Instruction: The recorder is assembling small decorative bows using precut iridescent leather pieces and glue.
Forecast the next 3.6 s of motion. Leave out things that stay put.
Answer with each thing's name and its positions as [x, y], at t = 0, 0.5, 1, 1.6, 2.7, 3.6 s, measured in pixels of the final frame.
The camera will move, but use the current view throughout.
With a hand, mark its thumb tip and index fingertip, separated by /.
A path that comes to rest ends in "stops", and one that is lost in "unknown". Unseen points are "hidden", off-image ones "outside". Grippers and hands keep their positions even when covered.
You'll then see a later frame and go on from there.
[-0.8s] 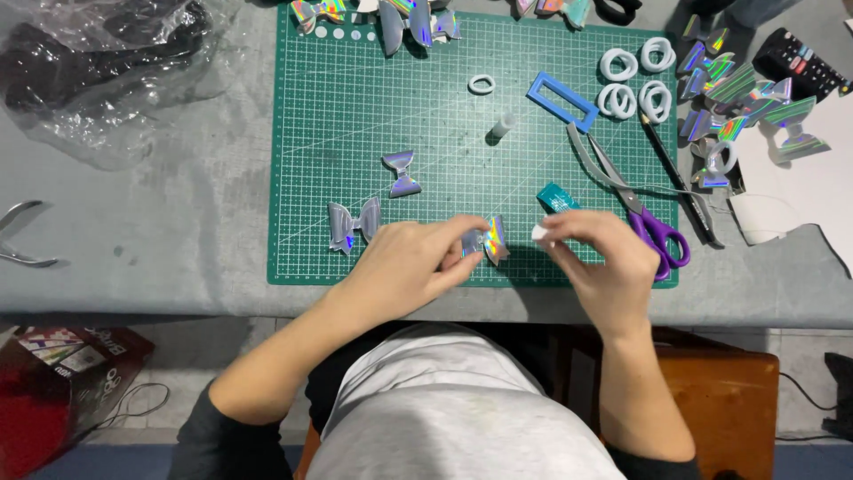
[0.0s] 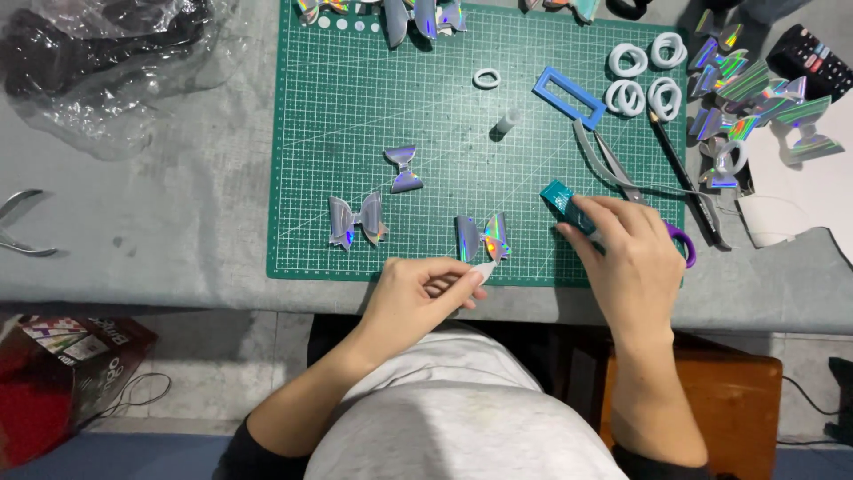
small white leather piece: [484, 271] [489, 271] [489, 271] [493, 278] [495, 282] [498, 285]
teal glue tube: [568, 207] [607, 236] [563, 271] [560, 272] [563, 274] [567, 273]
left hand: [475, 277]/[481, 274] [480, 278]/[486, 277] [483, 278]/[486, 279] [489, 285]/[491, 283] [492, 291]/[496, 287] [494, 294]/[498, 288]
right hand: [569, 222]/[582, 198] [621, 221]/[616, 215] [564, 266]/[564, 260] [568, 277]/[566, 267] [573, 277]/[569, 266] [576, 275]/[574, 267]

